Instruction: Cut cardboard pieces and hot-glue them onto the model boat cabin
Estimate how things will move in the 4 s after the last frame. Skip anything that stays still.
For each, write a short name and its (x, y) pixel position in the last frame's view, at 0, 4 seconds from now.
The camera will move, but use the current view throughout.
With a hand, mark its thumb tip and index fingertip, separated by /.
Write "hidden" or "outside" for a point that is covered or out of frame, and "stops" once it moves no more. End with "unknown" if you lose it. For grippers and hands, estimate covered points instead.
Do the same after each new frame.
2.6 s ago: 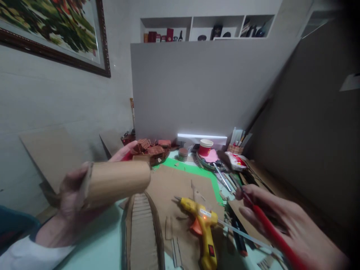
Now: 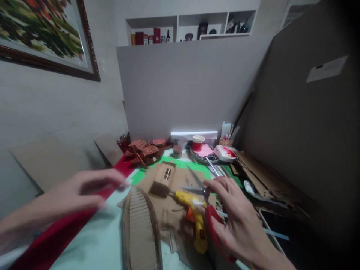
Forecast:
cardboard boat cabin: (164, 179) (150, 229)
red-handled scissors: (210, 210) (199, 235)
left hand: (123, 193)/(134, 174) outside/(153, 187)
right hand: (209, 203)/(203, 187) (183, 246)/(190, 231)

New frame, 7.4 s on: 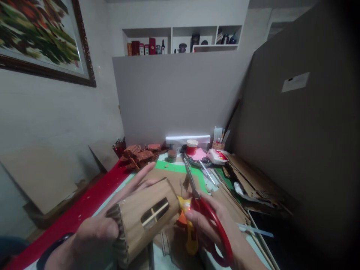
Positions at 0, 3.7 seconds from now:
cardboard boat cabin: (144, 219) (148, 244)
left hand: (109, 228)/(145, 167) outside/(157, 188)
right hand: (183, 212)/(183, 202) (186, 209)/(188, 213)

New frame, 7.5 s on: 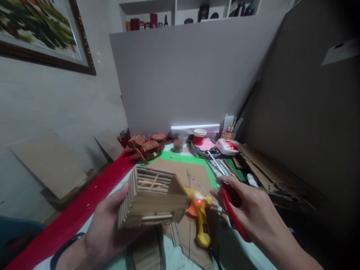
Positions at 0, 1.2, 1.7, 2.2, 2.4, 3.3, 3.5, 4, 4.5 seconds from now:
cardboard boat cabin: (153, 198) hidden hidden hidden (141, 180) (139, 187) (145, 202) (142, 227) (137, 223)
red-handled scissors: (227, 197) (206, 223) (206, 224) (226, 198) (218, 183) (208, 182) stops
right hand: (216, 191)/(217, 189) (205, 234)/(194, 209) (212, 230)/(195, 202) (218, 194)/(211, 192) (217, 182)/(213, 179) (135, 209)/(138, 163) (137, 211)/(154, 163) (133, 231)/(148, 193) (130, 217)/(140, 191)

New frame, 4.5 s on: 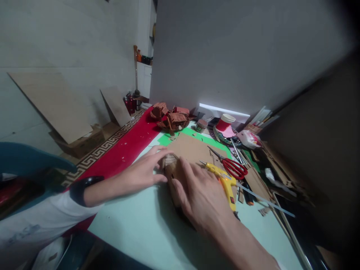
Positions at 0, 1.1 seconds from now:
cardboard boat cabin: (181, 184) (192, 189)
left hand: (168, 178)/(176, 154) (177, 180)/(167, 149)
right hand: (177, 178)/(179, 158) (191, 216)/(204, 168)

